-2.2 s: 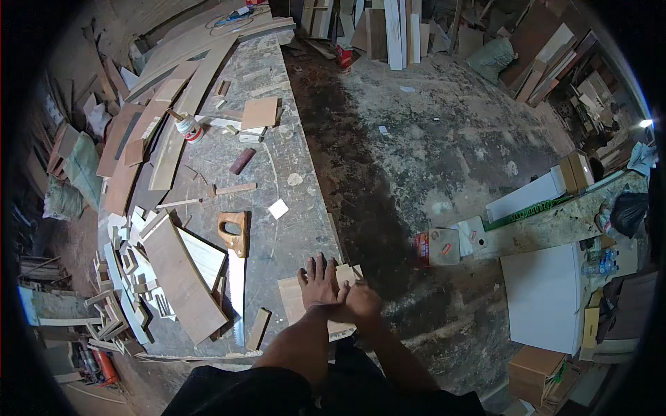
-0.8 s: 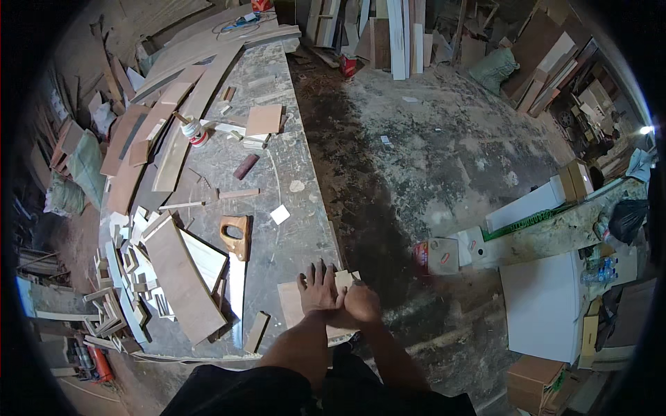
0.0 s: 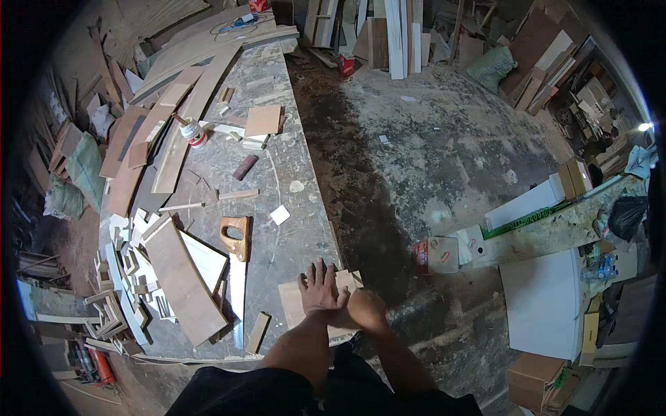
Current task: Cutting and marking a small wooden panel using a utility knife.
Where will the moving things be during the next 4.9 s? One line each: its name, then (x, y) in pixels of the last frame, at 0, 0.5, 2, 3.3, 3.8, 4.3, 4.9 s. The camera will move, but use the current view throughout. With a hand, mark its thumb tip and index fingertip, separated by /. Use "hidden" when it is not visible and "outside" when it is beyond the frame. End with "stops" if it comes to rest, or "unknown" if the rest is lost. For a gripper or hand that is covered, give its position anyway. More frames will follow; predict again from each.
utility knife: (357, 282) (359, 279) (355, 279) (359, 286) (361, 283) (362, 289) (364, 298)
right hand: (351, 296)/(356, 301) (354, 291)/(356, 295) (348, 286)/(355, 288) (354, 299)/(359, 303) (359, 290)/(385, 257) (362, 298)/(372, 285) (365, 316)/(366, 317)

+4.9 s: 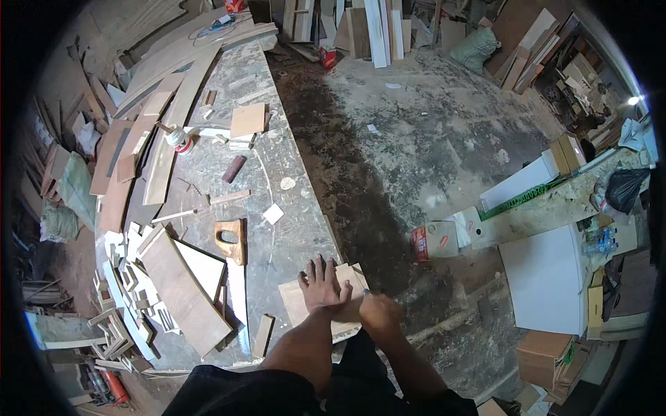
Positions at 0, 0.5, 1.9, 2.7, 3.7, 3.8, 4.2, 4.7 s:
utility knife: (364, 290) (364, 288) (359, 276) (359, 282) (358, 276) (357, 273) (357, 278) (360, 282)
right hand: (367, 309)/(368, 310) (368, 302)/(370, 308) (355, 287)/(359, 291) (359, 294)/(361, 296) (356, 290)/(360, 292) (355, 285)/(357, 286) (356, 293)/(358, 295) (361, 293)/(367, 290)

